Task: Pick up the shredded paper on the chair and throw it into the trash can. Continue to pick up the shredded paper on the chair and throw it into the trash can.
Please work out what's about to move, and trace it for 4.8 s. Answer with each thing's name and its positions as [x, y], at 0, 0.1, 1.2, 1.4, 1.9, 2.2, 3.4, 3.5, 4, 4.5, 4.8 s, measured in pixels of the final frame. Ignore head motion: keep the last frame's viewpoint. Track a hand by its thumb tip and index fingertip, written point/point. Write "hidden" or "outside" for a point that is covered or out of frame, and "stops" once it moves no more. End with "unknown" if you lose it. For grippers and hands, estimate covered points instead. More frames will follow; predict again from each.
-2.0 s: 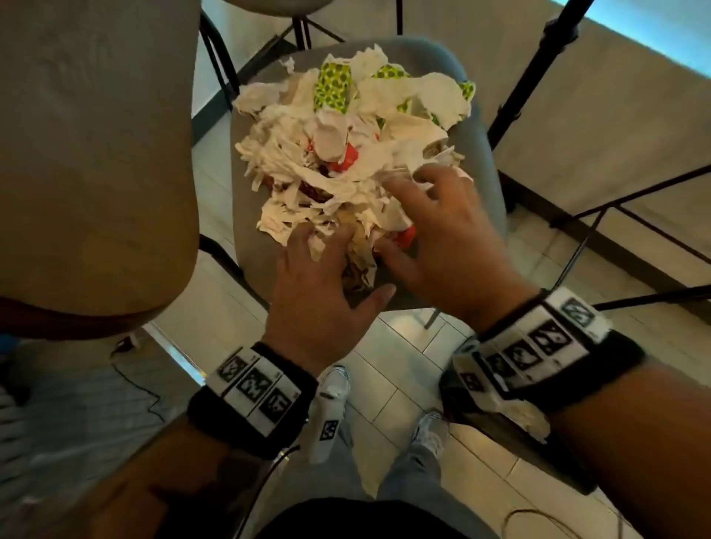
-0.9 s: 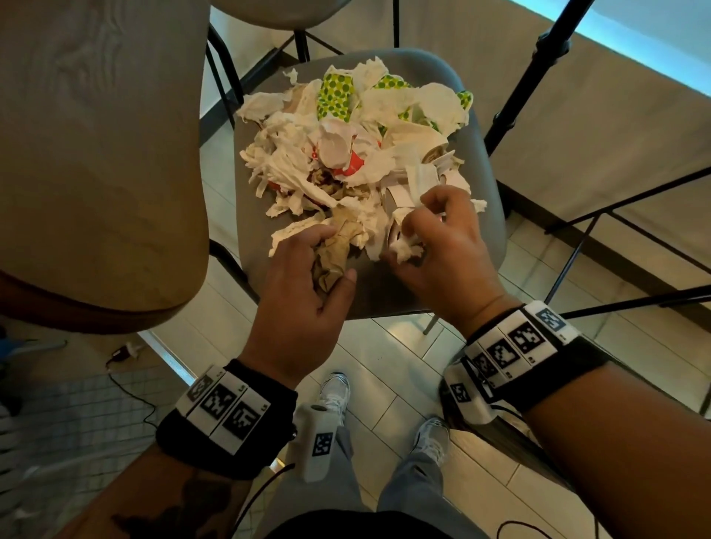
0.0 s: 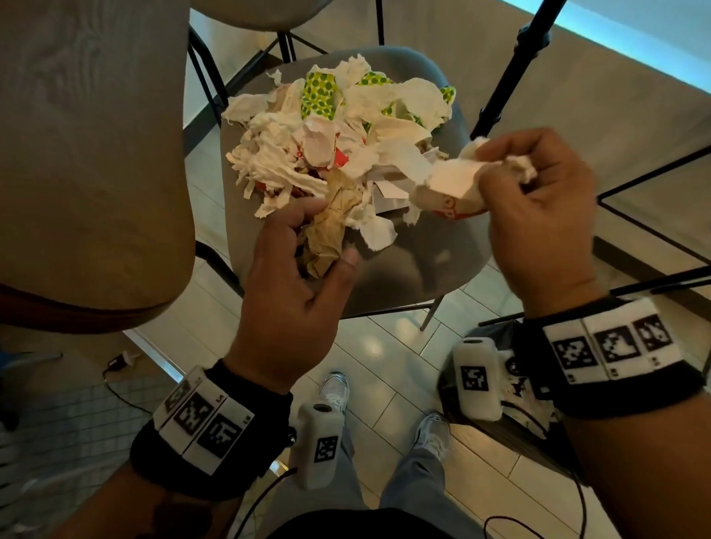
crumpled brown paper: [329, 222] [330, 214] [627, 419] [618, 415] hidden hidden hidden hidden hidden hidden hidden
white paper with red print: [464, 184] [481, 174] [669, 451] [635, 452] hidden hidden hidden hidden hidden hidden hidden
long white tissue shred: [389, 159] [389, 159] hidden hidden hidden hidden [354, 191] [356, 190] [400, 203] [679, 304] [639, 386]
folded white paperboard: [389, 196] [389, 196] hidden hidden hidden hidden [394, 199] [400, 193] [484, 207] outside [662, 440]
left hand: [348, 252]/[317, 205] [350, 246]/[320, 198] [635, 438]/[636, 409] [624, 434]/[624, 409] [544, 427]/[536, 370] [505, 395]/[497, 374] [362, 238]/[365, 226] [364, 226]/[365, 218] [429, 248]/[426, 245] [682, 378]/[680, 371] [625, 406]/[618, 401]
right hand: [485, 162]/[483, 152] [512, 142]/[514, 134] [696, 444]/[690, 441] [654, 447]/[649, 446] [602, 448]/[602, 448] [564, 441]/[561, 445] [393, 198]/[390, 179] [399, 189]/[395, 177] [480, 200]/[475, 208] [679, 347]/[665, 352] [664, 444]/[646, 443]

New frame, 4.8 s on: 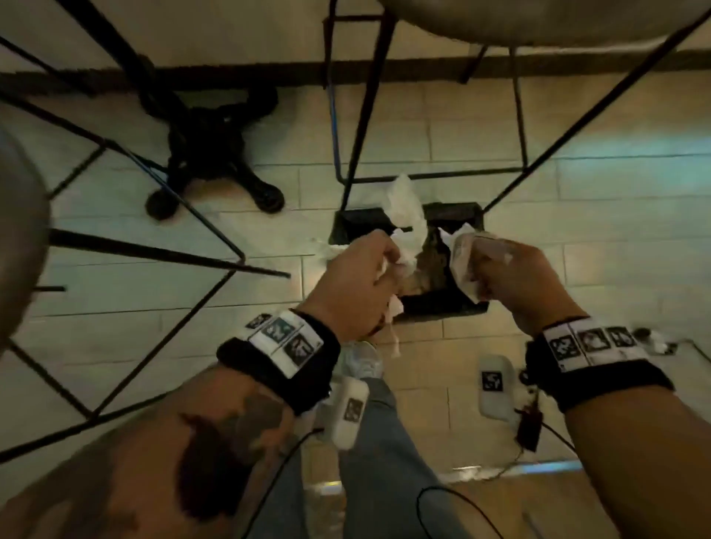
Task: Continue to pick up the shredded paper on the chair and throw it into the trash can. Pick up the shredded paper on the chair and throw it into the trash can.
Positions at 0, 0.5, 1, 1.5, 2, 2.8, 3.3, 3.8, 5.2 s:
long white tissue shred: [404, 228] [400, 258] hidden hidden hidden hidden hidden hidden hidden
folded white paperboard: [469, 260] [448, 266] hidden hidden hidden hidden hidden hidden hidden
left hand: [403, 262]/[396, 260] [426, 275]/[399, 239] [339, 314]/[329, 288] outside outside outside outside outside [386, 303]/[363, 260]
right hand: [474, 261]/[466, 268] [448, 265]/[460, 273] [416, 304]/[416, 307] outside outside outside outside outside [431, 306]/[455, 293]

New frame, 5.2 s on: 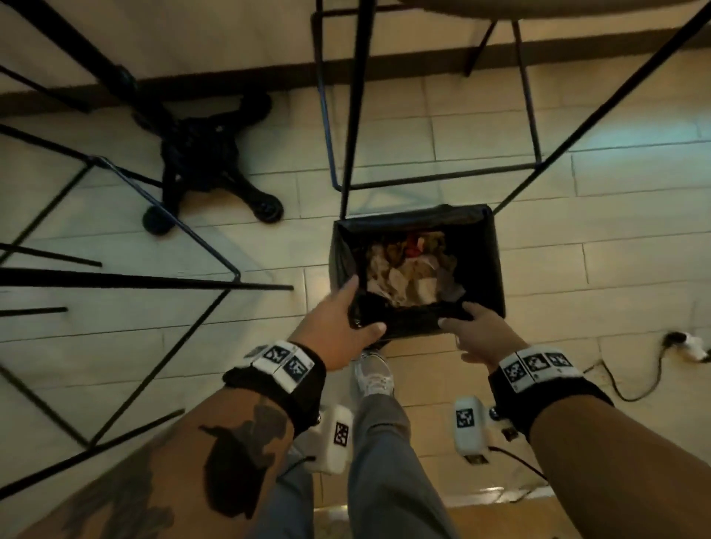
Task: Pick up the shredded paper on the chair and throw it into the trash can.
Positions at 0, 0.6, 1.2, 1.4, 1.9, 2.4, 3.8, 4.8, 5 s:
green dotted cup with tissue: hidden hidden outside hidden hidden outside [403, 305] hidden hidden
left hand: [385, 324]/[359, 275] outside outside outside outside outside [327, 367]/[313, 306] outside outside
right hand: [437, 322]/[463, 304] outside outside outside outside outside [454, 358]/[457, 349] outside outside

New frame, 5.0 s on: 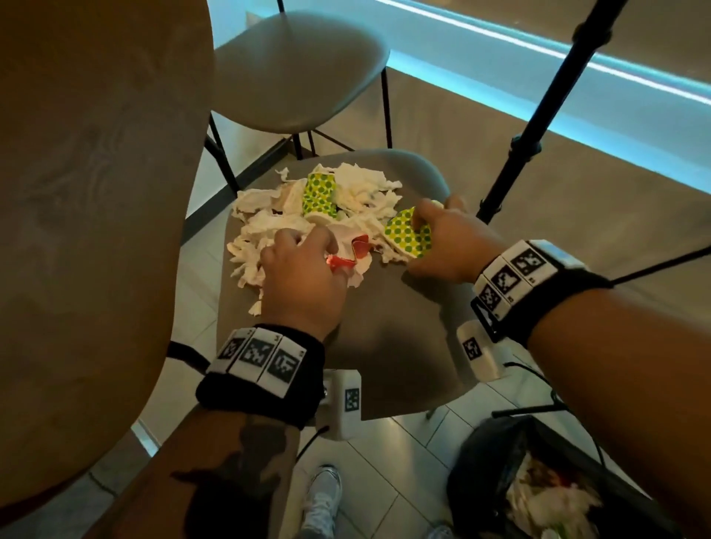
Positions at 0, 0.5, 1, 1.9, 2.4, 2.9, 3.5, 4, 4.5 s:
red and white wrapper: [345, 250] [424, 271] [626, 522] [592, 517] hidden hidden hidden hidden hidden
green dotted paper cup: [409, 232] [503, 269] outside [616, 533] hidden hidden hidden hidden hidden
brown-red wrapper with tissue: [316, 291] [316, 291] [316, 291] [316, 291] [316, 291] [306, 277] [340, 309] [369, 341] [540, 453]
ragged white tissue: hidden hidden hidden hidden [354, 238] [354, 238] [387, 272] [426, 327] [607, 401]
left hand: [346, 265]/[337, 245] [429, 302]/[414, 277] outside/[613, 522] outside/[554, 498] [438, 385]/[432, 369] [337, 298]/[300, 245] [367, 332]/[346, 288] [375, 373]/[363, 333] [512, 515]/[529, 451]
right hand: [407, 270]/[414, 222] [493, 317]/[510, 262] outside outside [490, 362]/[487, 344] [337, 276]/[330, 234] [397, 275]/[384, 256] [468, 306]/[457, 321] [681, 396]/[677, 420]

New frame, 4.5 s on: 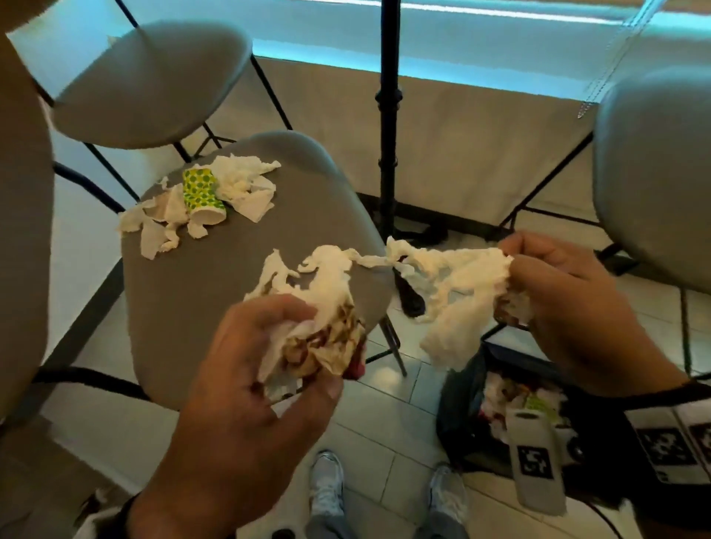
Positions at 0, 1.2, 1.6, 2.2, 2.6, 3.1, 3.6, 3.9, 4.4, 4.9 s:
brown-red wrapper with tissue: [318, 331] [534, 405] hidden hidden hidden hidden hidden hidden hidden hidden
ragged white tissue: [458, 291] [558, 420] hidden hidden hidden hidden hidden hidden hidden hidden
torn green dotted paper cup: [202, 193] [202, 193] [202, 193] [202, 193] [202, 193] [202, 193] [202, 193] [202, 193] [205, 188] [345, 250]
thin white paper strip: hidden hidden hidden hidden hidden hidden [315, 276] [315, 276] [331, 280] [511, 348]
left hand: [348, 398]/[326, 336] [550, 445]/[510, 390] unknown
right hand: [497, 265]/[487, 283] [576, 429]/[595, 436] unknown

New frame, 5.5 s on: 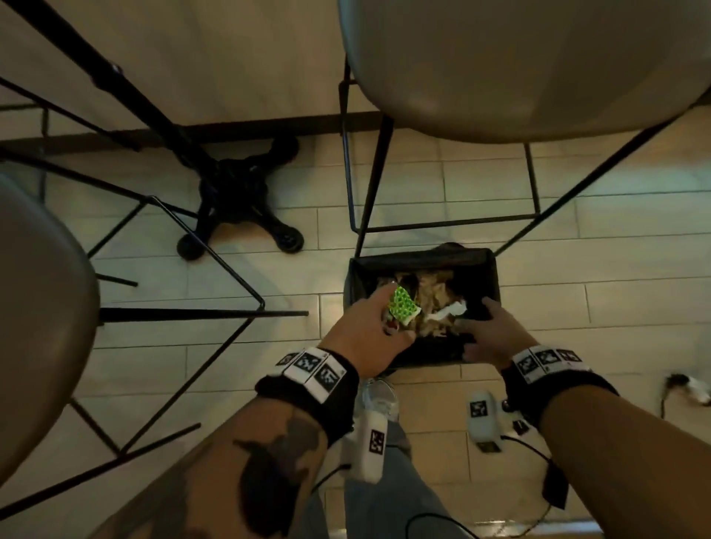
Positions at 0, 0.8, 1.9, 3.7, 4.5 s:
left hand: [414, 333]/[397, 283] outside outside unknown
right hand: [455, 324]/[479, 301] outside outside unknown

